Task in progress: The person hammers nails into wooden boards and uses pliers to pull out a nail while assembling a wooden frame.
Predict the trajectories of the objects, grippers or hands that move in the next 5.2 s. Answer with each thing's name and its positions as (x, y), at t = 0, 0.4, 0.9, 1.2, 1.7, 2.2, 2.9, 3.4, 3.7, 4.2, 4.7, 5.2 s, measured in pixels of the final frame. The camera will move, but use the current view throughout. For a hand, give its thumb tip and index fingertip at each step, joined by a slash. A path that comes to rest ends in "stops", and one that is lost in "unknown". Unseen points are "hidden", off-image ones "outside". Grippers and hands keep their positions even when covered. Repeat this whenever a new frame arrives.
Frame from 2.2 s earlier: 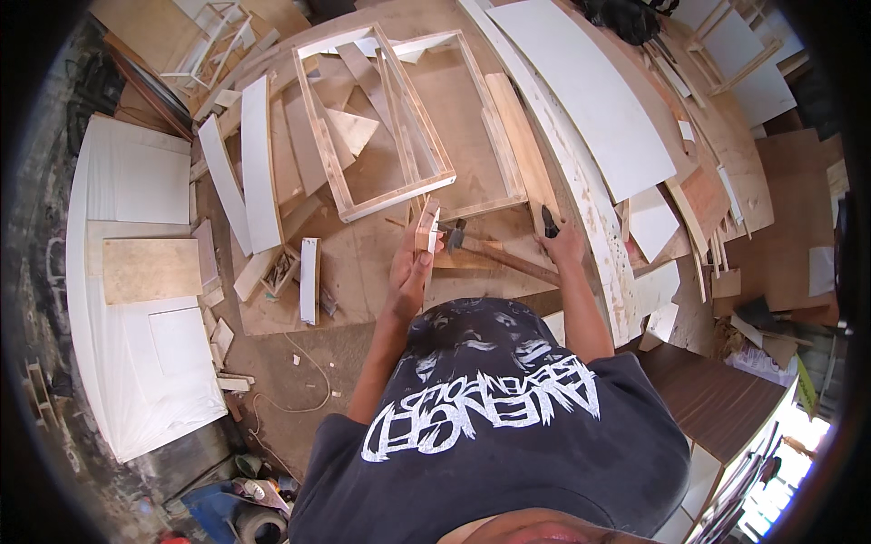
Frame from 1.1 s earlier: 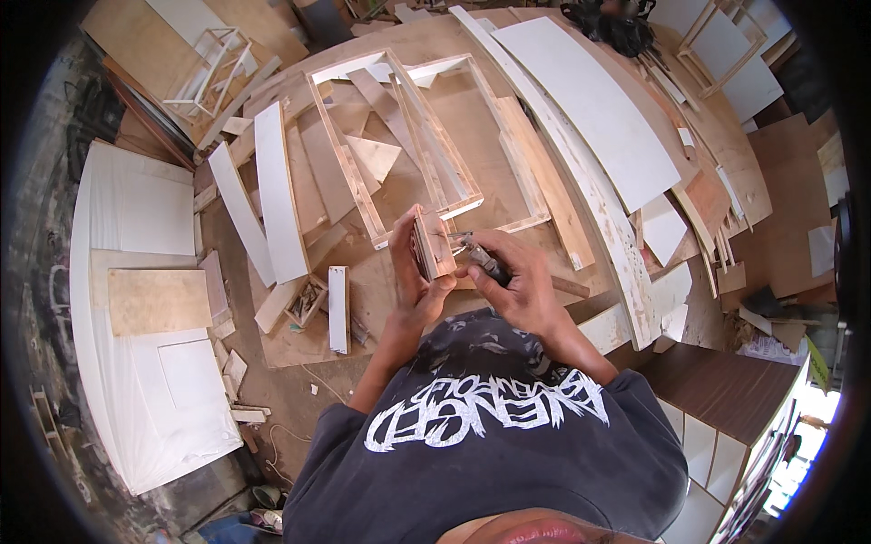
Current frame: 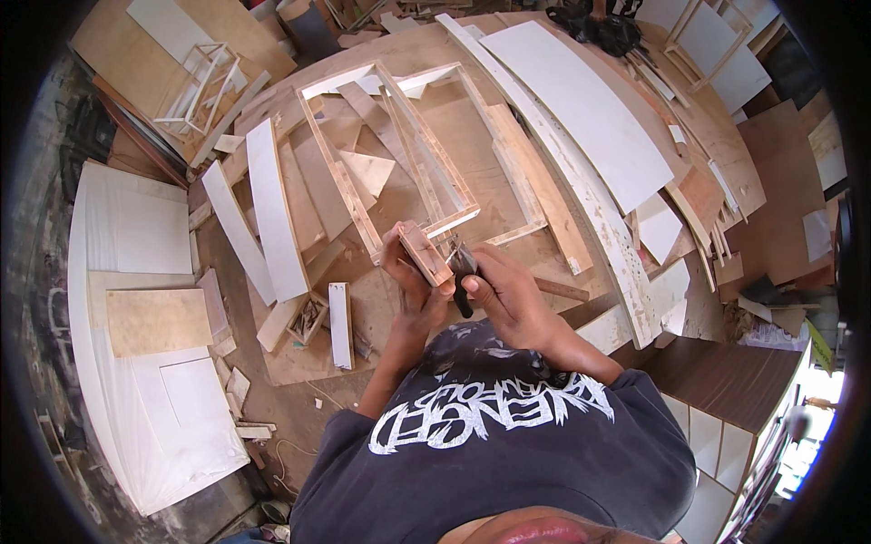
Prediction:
short white-faced wooden board: (425, 254) (420, 249) (415, 252) (424, 259) (428, 262) (435, 260) (436, 272) (439, 283) (438, 279) (442, 277) (443, 279) (445, 291)
black-handled pliers: (463, 269) (483, 265) (487, 271) (478, 272) (473, 269) (474, 265) (482, 282) (488, 289) (486, 286) (491, 291) (496, 311) (538, 281)
left hand: (453, 293)/(394, 226) (448, 281)/(387, 228) (438, 284)/(388, 231) (451, 292)/(390, 233) (462, 298)/(393, 238) (468, 294)/(408, 233) (447, 354)/(411, 272) (447, 341)/(416, 264) (452, 315)/(418, 244) (451, 304)/(421, 239) (455, 312)/(432, 254) (445, 295)/(441, 256)
right hand: (463, 284)/(455, 261) (489, 250)/(462, 248) (492, 301)/(457, 280) (482, 301)/(460, 269) (476, 294)/(465, 268) (472, 288)/(470, 264) (472, 300)/(466, 278) (461, 316)/(470, 277) (459, 310)/(470, 269) (458, 312)/(475, 271) (466, 324)/(477, 286) (525, 289)/(531, 268)

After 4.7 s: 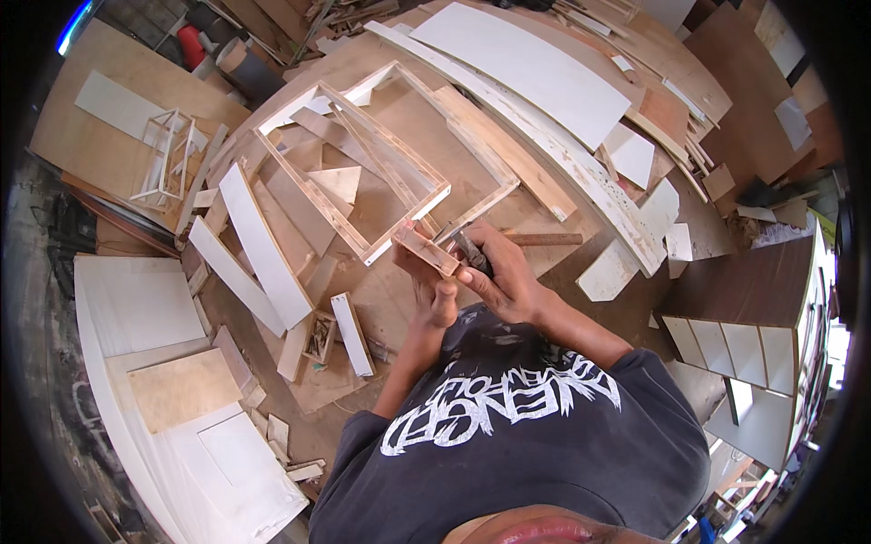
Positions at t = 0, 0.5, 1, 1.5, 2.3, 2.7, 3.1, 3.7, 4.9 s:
short white-faced wooden board: (426, 252) (434, 266) (439, 295) (464, 298) (470, 280) (460, 283) (463, 286) stops
black-handled pliers: (472, 253) (521, 232) (534, 194) (529, 186) (541, 191) stops
wooden-handled hammer: (527, 239) (527, 239) (527, 239) (527, 239) (532, 225) (542, 254) (503, 254) (520, 251) (507, 247)
left hand: (446, 279)/(410, 233) (434, 267)/(421, 235) (402, 274)/(427, 255) (433, 272)/(448, 266) (465, 266)/(457, 258) (472, 269)/(450, 251) (482, 290)/(467, 255) (484, 296)/(481, 258) (486, 294)/(481, 257)
right hand: (455, 282)/(457, 245) (514, 245)/(513, 224) (537, 206)/(539, 185) (530, 202)/(531, 180) (555, 267)/(560, 262) (568, 292)/(570, 294) (539, 294)/(545, 289) (545, 294)/(547, 296) (533, 288)/(543, 289)

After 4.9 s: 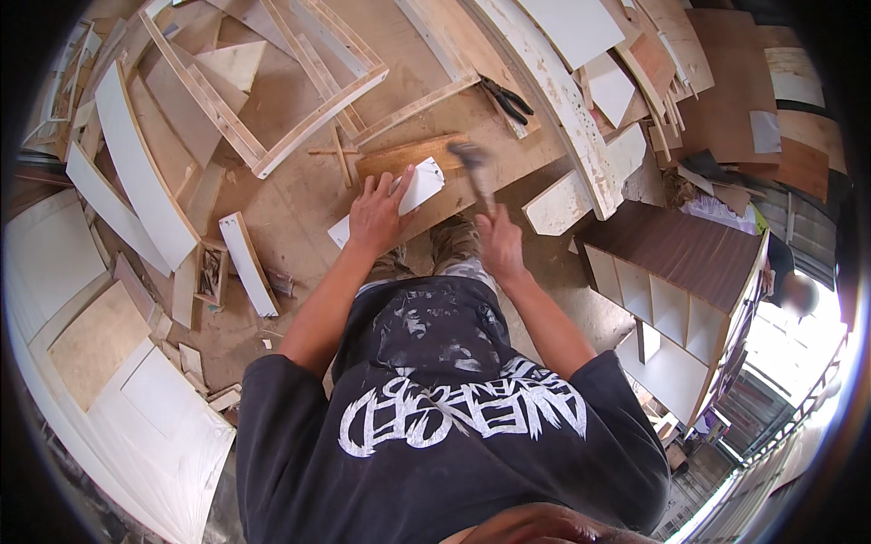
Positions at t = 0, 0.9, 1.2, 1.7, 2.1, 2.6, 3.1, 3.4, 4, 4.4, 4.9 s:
wooden-handled hammer: (479, 181) (465, 182) (485, 163) (479, 157) (472, 156) (459, 143) (457, 136) (457, 128) (448, 136) (451, 130) (443, 130)
left hand: (413, 211)/(412, 166) (412, 210)/(412, 165) (409, 207)/(402, 160) (412, 209)/(403, 163) (417, 204)/(401, 163) (416, 199)/(398, 166) (413, 196)/(395, 166) (415, 195)/(395, 164) (419, 196)/(399, 166) (424, 193)/(402, 164) (426, 193)/(405, 162)
right hand: (475, 214)/(486, 215) (478, 209)/(488, 208) (489, 192)/(496, 191) (491, 183)/(496, 176) (490, 173)/(495, 166) (482, 160)/(487, 152) (477, 157)/(484, 150) (475, 153)/(483, 147) (479, 149)/(488, 138) (488, 141)/(497, 129) (482, 139)/(492, 127)

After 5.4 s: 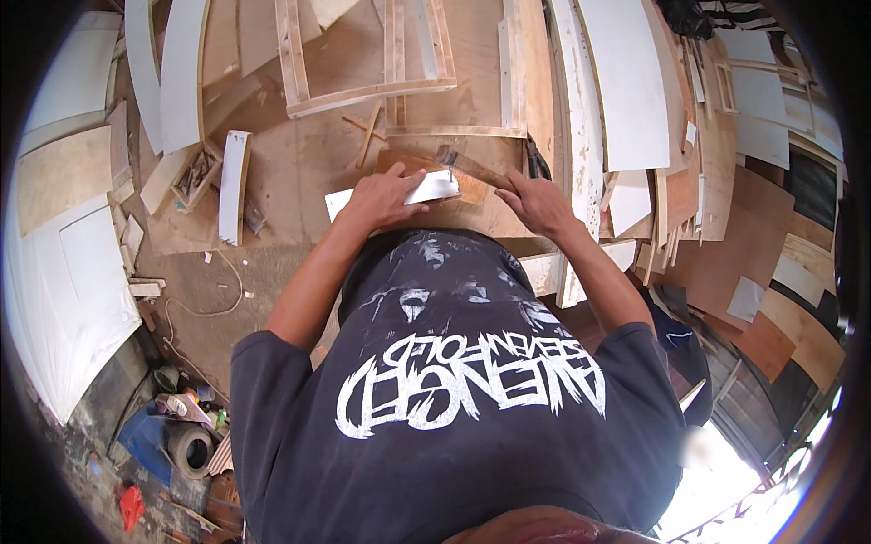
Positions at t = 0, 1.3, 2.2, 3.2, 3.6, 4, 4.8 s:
short white-faced wooden board: (395, 194) (405, 194) (406, 198) (409, 201) (409, 203) (409, 202) (413, 197)
wooden-handled hammer: (475, 169) (495, 190) (491, 186) (513, 188) (477, 198) (491, 196) (495, 180)
right hand: (500, 191)/(514, 186) (492, 220)/(504, 221) (495, 214)/(501, 219) (494, 217)/(499, 224) (484, 218)/(494, 220) (482, 223)/(492, 224) (484, 199)/(497, 201)

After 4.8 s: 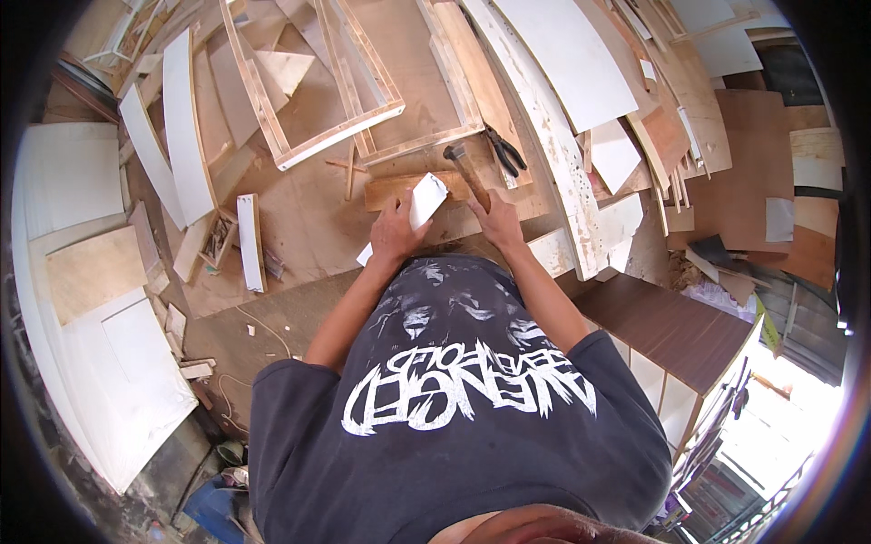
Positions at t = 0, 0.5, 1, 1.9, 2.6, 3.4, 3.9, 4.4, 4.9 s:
short white-faced wooden board: (407, 218) (408, 219) (397, 207) (354, 180) (431, 155) (395, 128) (319, 170) (306, 191) (218, 226)
wooden-handled hammer: (470, 177) (473, 203) (472, 188) (483, 196) (483, 196) (483, 196) (483, 196) hidden hidden
rectangular wooden frame with white sides: (308, 64) (308, 64) (308, 64) (308, 64) (307, 58) (237, 67) (236, 138) (201, 174) (207, 169)
left hand: (427, 224)/(408, 189) (424, 228)/(407, 193) (410, 222)/(384, 184) (355, 174)/(335, 150) (290, 99)/(273, 110) (261, 203)/(236, 194) (267, 234)/(241, 231) (232, 263)/(215, 246) (244, 265)/(217, 246)
right hand: (471, 200)/(485, 200) (476, 227)/(489, 225) (478, 214)/(488, 208) (375, 174)/(366, 160) (415, 144)/(431, 139) (377, 139)/(379, 83) (300, 199)/(299, 136) (304, 215)/(287, 143) (238, 242)/(180, 224)

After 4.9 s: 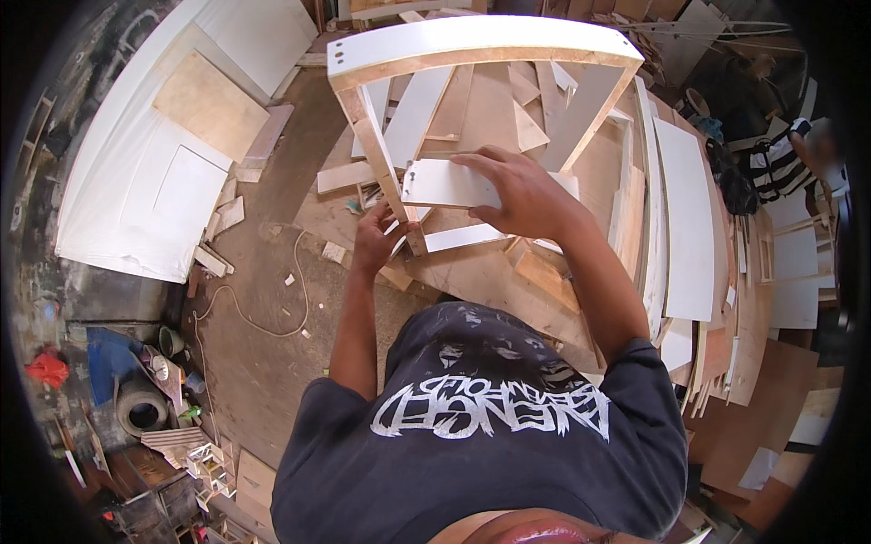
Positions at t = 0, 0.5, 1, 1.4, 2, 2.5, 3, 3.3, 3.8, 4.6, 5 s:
short white-faced wooden board: (485, 186) (478, 191) (476, 184) (473, 183) (466, 181) (468, 179) (470, 186) (470, 191) (471, 191) (464, 186) (456, 184)
rectangular wooden frame with white sides: (470, 143) (465, 140) (461, 130) (455, 128) (446, 122) (451, 128) (454, 131) (455, 139) (459, 139) (446, 130) (429, 123)
left hand: (415, 227)/(403, 195) (411, 223)/(401, 190) (410, 220)/(398, 188) (414, 218)/(390, 173) (414, 220)/(390, 172) (415, 216)/(395, 175) (419, 218)/(405, 182) (417, 224)/(405, 190) (414, 224)/(403, 189) (390, 222)/(388, 183) (464, 141)/(469, 154)
right hand: (484, 209)/(459, 156) (476, 216)/(445, 171) (473, 207)/(441, 166) (470, 205)/(436, 167) (468, 206)/(433, 169) (468, 202)/(433, 168) (470, 207)/(434, 173) (469, 213)/(434, 178) (566, 180)/(581, 163) (513, 178)/(529, 154) (505, 174)/(521, 161)

